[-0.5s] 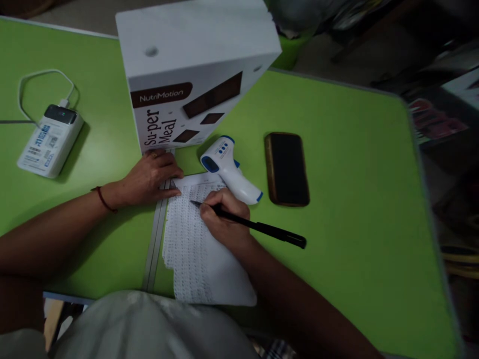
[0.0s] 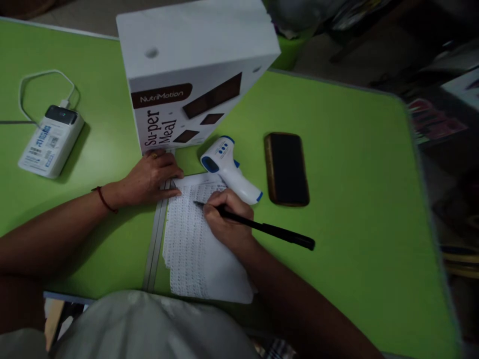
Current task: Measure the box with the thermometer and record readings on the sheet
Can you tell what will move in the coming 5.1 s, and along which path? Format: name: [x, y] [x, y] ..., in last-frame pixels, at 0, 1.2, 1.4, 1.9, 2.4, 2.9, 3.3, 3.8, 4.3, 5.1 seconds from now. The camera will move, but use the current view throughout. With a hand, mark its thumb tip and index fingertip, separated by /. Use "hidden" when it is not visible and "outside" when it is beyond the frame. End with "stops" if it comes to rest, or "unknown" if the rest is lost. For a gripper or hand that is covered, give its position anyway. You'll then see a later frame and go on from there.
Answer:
black pen: [254, 224] [252, 224] [255, 225] [216, 260] stops
white and blue infrared thermometer: [228, 169] [228, 169] [228, 169] [221, 161] [243, 147] [230, 192] [219, 186] stops
white NutriMotion Super Meal box: [191, 80] [191, 80] [191, 80] [191, 80] [173, 97] [196, 141] [197, 139] stops
left hand: [184, 194]/[180, 179] [184, 194]/[180, 179] [183, 193]/[180, 180] [165, 150]/[121, 101] [158, 146]/[130, 109] [172, 170]/[156, 139] stops
right hand: [207, 206]/[213, 213] [205, 208]/[213, 214] [208, 205]/[212, 213] [208, 189]/[201, 174] [228, 171]/[248, 146] [210, 215]/[200, 201] [199, 200]/[193, 198] [201, 201]/[193, 200] stops

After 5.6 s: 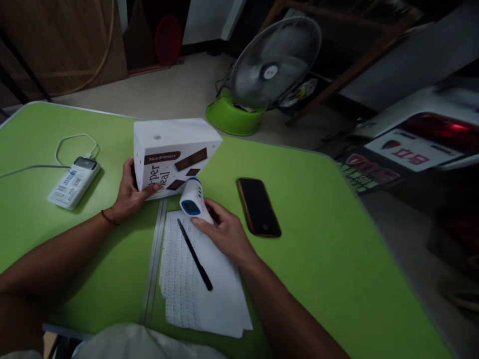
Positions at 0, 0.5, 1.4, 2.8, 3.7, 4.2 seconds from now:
black pen: [194, 254] [194, 254] [237, 242] [239, 250] stops
white and blue infrared thermometer: [197, 204] [210, 199] [216, 206] stops
white NutriMotion Super Meal box: [174, 159] [173, 153] [171, 142] stops
right hand: [192, 217]/[195, 202] [201, 218]/[209, 214] [210, 225]/[202, 223] [201, 233]/[204, 239] stops

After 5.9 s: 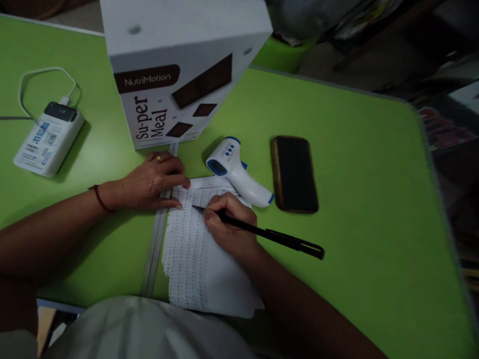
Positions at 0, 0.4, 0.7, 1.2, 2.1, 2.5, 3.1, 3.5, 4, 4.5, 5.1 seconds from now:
black pen: [258, 230] [259, 229] [264, 229] [258, 230] [269, 235] [196, 238] [205, 261] stops
white and blue infrared thermometer: [235, 172] [235, 172] [235, 172] [235, 172] [235, 172] [235, 172] [226, 159] [235, 197] [227, 194] stops
white NutriMotion Super Meal box: [178, 70] [178, 70] [178, 70] [178, 70] [178, 70] [178, 70] [188, 113] [193, 134] [204, 138] stops
left hand: [186, 211]/[185, 188] [186, 210]/[185, 188] [185, 210]/[184, 188] [185, 211]/[185, 188] [186, 209]/[184, 188] [165, 176]/[148, 144] unknown
right hand: [207, 210]/[213, 218] [209, 209]/[215, 218] [213, 209]/[219, 217] [206, 213]/[213, 219] [212, 208]/[215, 215] [196, 208]/[175, 208] [223, 172]/[232, 151] [213, 214]/[209, 196] [209, 214]/[198, 204] [211, 212]/[198, 207] [213, 212]/[199, 207]

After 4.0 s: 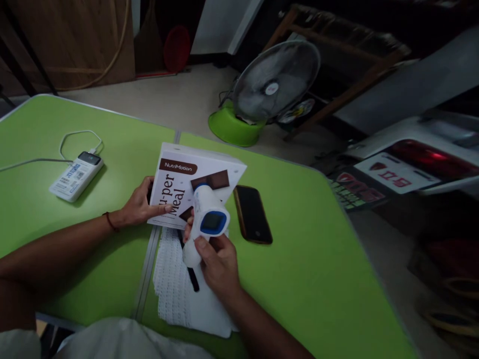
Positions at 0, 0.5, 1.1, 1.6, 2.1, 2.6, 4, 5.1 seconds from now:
black pen: [191, 273] [191, 273] [191, 273] [191, 273] [191, 273] [191, 273] [233, 250] [231, 249]
white and blue infrared thermometer: [204, 221] [205, 222] [205, 221] [204, 221] [197, 206] [205, 208] [212, 212] [212, 212]
white NutriMotion Super Meal box: [192, 183] [192, 184] [193, 183] [192, 182] [180, 160] hidden [185, 156] [185, 156]
left hand: [172, 210]/[163, 183] [171, 210]/[162, 182] [171, 209]/[163, 182] [170, 208]/[160, 182] [164, 191]/[149, 162] unknown
right hand: [194, 236]/[187, 230] [195, 235]/[187, 233] [196, 235]/[188, 233] [196, 237]/[188, 231] [192, 222]/[196, 209] [195, 225]/[202, 216] [198, 237]/[202, 241] [197, 237]/[200, 242]

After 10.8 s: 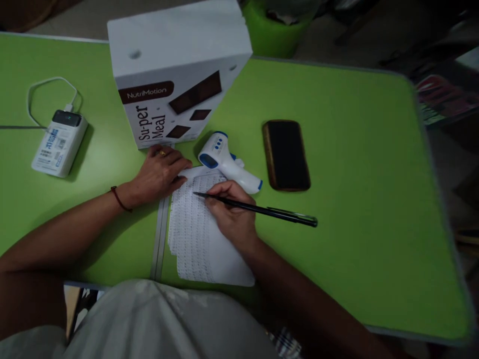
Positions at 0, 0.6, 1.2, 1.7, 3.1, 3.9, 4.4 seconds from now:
left hand: [183, 178]/[188, 169] [181, 174]/[184, 165] [183, 194]/[184, 169] [184, 194]/[184, 168] [184, 195]/[184, 169] [185, 194]/[184, 168] [186, 200]/[184, 168]

